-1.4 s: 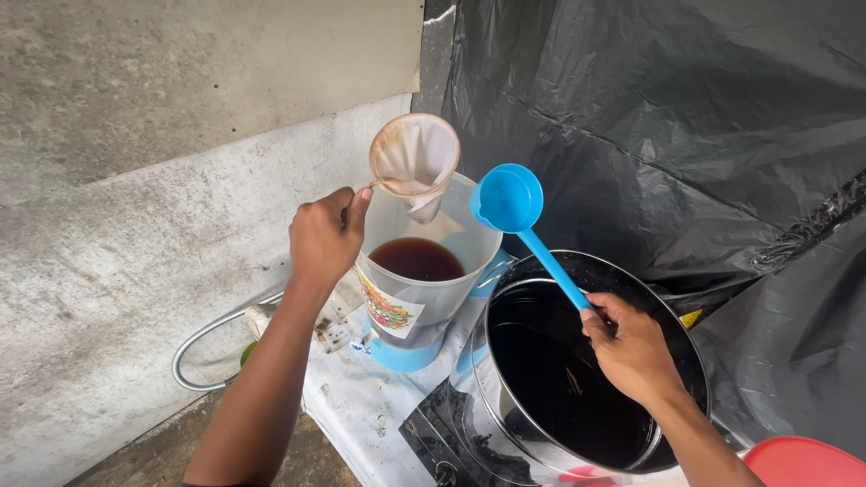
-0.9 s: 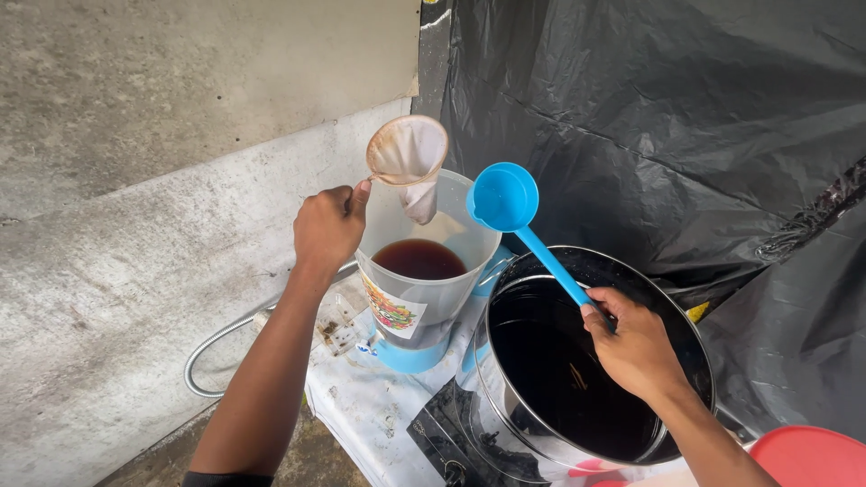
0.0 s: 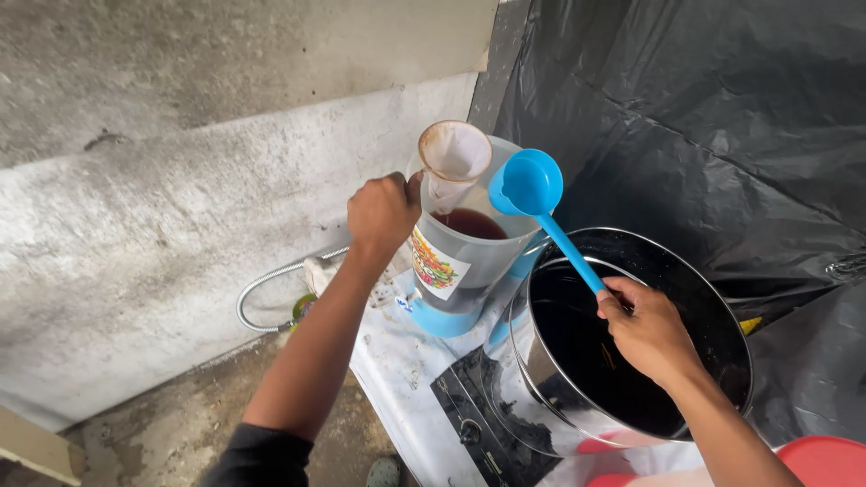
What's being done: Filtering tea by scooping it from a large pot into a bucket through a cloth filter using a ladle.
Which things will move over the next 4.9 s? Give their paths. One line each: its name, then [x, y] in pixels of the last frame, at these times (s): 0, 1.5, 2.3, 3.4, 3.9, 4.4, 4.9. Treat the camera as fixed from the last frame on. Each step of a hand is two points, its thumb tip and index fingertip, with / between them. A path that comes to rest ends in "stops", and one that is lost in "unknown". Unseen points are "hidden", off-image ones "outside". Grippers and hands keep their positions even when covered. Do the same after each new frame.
cloth tea filter with wire handle: [453, 154] [407, 115] [341, 210] [382, 259] [380, 282] stops
blue plastic ladle: [544, 216] [467, 210] stops
left hand: [414, 180]/[400, 200] [355, 141]/[339, 168] [308, 238]/[311, 258] [360, 285]/[365, 291] [360, 305]/[361, 305] [359, 295]/[360, 304] [356, 239]/[356, 244]
right hand: [607, 299]/[596, 290] [484, 214]/[540, 205] [346, 265]/[344, 245] [347, 328]/[356, 327] [357, 339]/[361, 338] [360, 344]/[363, 343] [367, 264]/[362, 262]

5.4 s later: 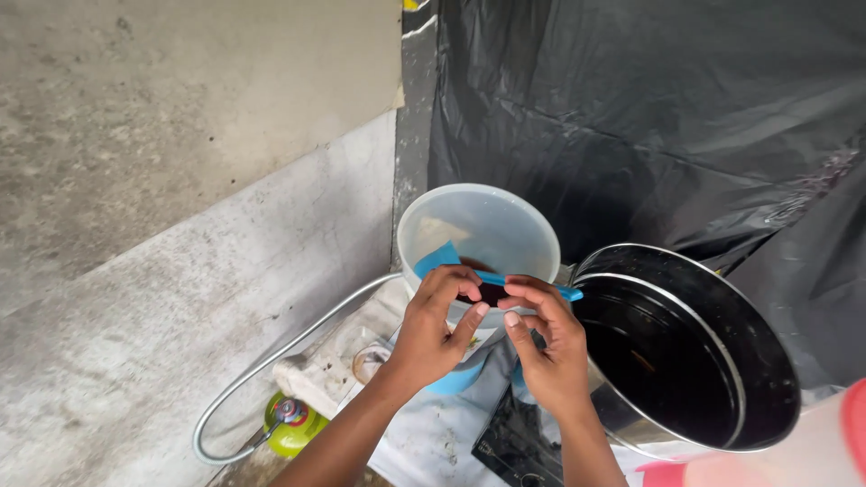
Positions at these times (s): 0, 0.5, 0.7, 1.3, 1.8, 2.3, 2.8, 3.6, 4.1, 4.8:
blue plastic ladle: [484, 277] [510, 279] [493, 273] [510, 252] [621, 250] [795, 300] [777, 347] [658, 329] [658, 332] [660, 316]
left hand: [483, 305]/[476, 300] [516, 290]/[531, 266] [491, 248]/[508, 238] [458, 253]/[468, 242] [515, 266]/[516, 242] [701, 293]/[685, 280] [673, 264]/[663, 272] [619, 235]/[595, 232] [598, 223]/[578, 219] [575, 236]/[562, 231]
right hand: [508, 314]/[506, 291] [545, 294]/[554, 281] [541, 289]/[549, 280] [600, 289]/[603, 280] [786, 320]/[771, 305] outside outside [775, 337]/[789, 363] [795, 359]/[763, 349] [765, 344]/[747, 327]

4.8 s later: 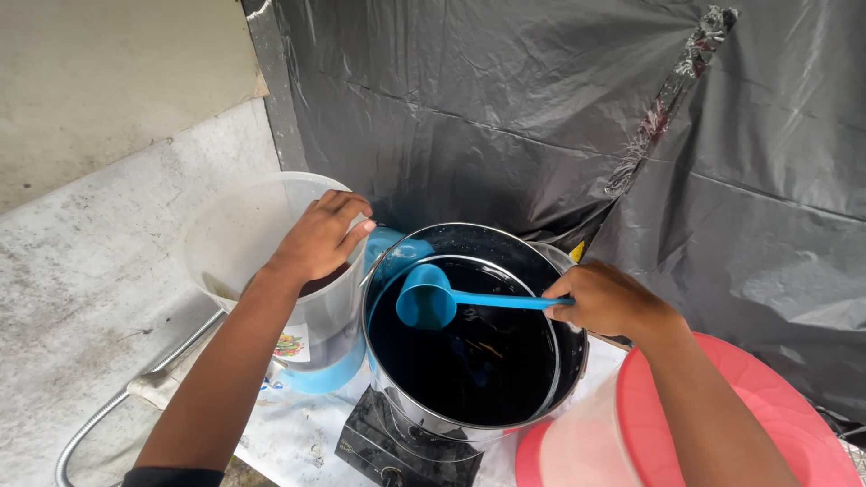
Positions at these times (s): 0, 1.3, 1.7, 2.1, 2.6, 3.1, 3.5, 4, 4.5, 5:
blue plastic ladle: [463, 298] [460, 308] [465, 309] [466, 312] [466, 313] [464, 314] [469, 317] [482, 337] [462, 326] [474, 289]
left hand: [372, 221]/[369, 217] [340, 290]/[329, 284] [337, 293]/[327, 276] [337, 301]/[322, 274] [348, 287]/[373, 294] [360, 291]/[377, 285] [222, 359]/[221, 365] [225, 398]/[216, 395] [234, 402]/[227, 391] [279, 330]/[275, 297]
right hand: [550, 317]/[544, 301] [556, 317]/[557, 328] [561, 319]/[558, 327] [556, 314]/[548, 314] [557, 313]/[547, 313] [555, 315]/[545, 311] [567, 319]/[570, 325] [573, 319]/[575, 326] [585, 314]/[580, 330] [604, 293]/[599, 278]

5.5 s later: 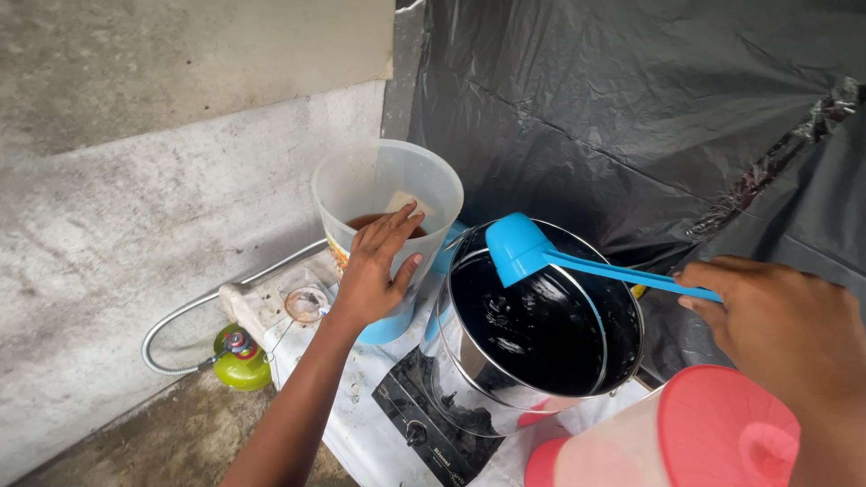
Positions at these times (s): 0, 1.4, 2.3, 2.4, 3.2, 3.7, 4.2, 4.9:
blue plastic ladle: [568, 261] [366, 208] [359, 193] stops
translucent dispenser bucket with blue base: [387, 237] [387, 237] [392, 231] [392, 231] [388, 223] [370, 208] stops
left hand: [420, 255]/[422, 217] [333, 151]/[337, 160] [341, 160]/[352, 160] [341, 162]/[354, 159] [334, 159]/[354, 158] [286, 124]/[320, 134] [269, 131]/[315, 142] [329, 155]/[339, 168]
right hand: [695, 299]/[690, 290] [398, 220]/[406, 210] [401, 298]/[398, 300] [400, 297]/[396, 297] [397, 291]/[400, 299] [444, 241]/[464, 243] [466, 244]/[462, 221] [422, 252]/[432, 238]

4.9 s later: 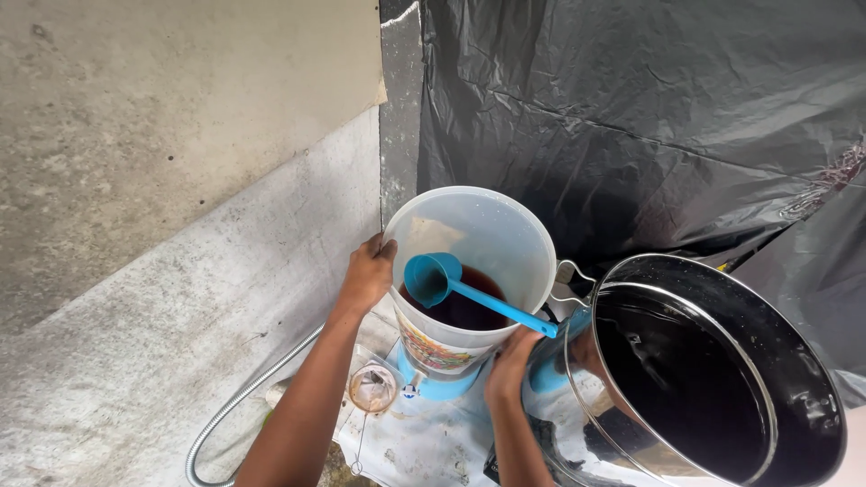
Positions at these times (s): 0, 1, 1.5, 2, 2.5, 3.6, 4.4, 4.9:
blue plastic ladle: [463, 289] [463, 289] [463, 289] [463, 289] [463, 289] [478, 277] [581, 258] [756, 258]
left hand: [392, 241]/[401, 248] [384, 248]/[389, 242] [386, 243]/[391, 241] [379, 250]/[384, 250] [413, 298]/[412, 287] [574, 308]/[572, 291] [567, 297]/[565, 283] [562, 302]/[567, 298]
right hand: [545, 335]/[527, 300] [520, 325]/[519, 311] [520, 323]/[517, 314] [519, 324]/[520, 315] [509, 343]/[527, 324] [568, 284]/[562, 287] [713, 278]/[708, 272] outside

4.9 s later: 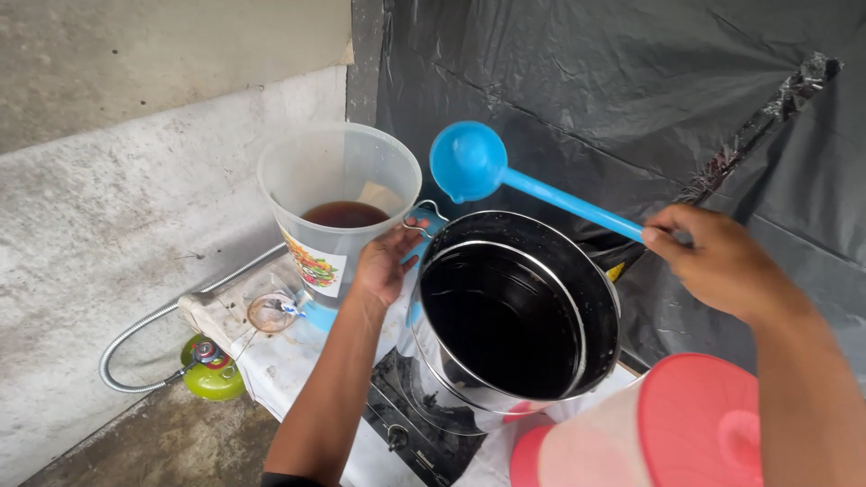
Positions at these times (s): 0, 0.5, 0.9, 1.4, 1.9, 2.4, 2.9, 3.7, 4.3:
blue plastic ladle: [521, 183] [532, 300] [505, 279] [538, 278] [530, 277] [527, 291] [529, 299] stops
left hand: [407, 227]/[411, 223] [407, 208]/[421, 218] [402, 202]/[414, 219] [402, 218]/[412, 219] [403, 220]/[408, 223] [408, 212]/[393, 221] [428, 198]/[409, 177] [444, 200]/[453, 209] [457, 200]/[447, 199]
right hand: [649, 235]/[644, 246] [639, 308]/[633, 310] [601, 309]/[600, 302] [610, 297]/[634, 312] [603, 294]/[621, 312] [596, 299]/[620, 313] [597, 303]/[624, 315] [600, 308]/[606, 302] [590, 309]/[596, 308]

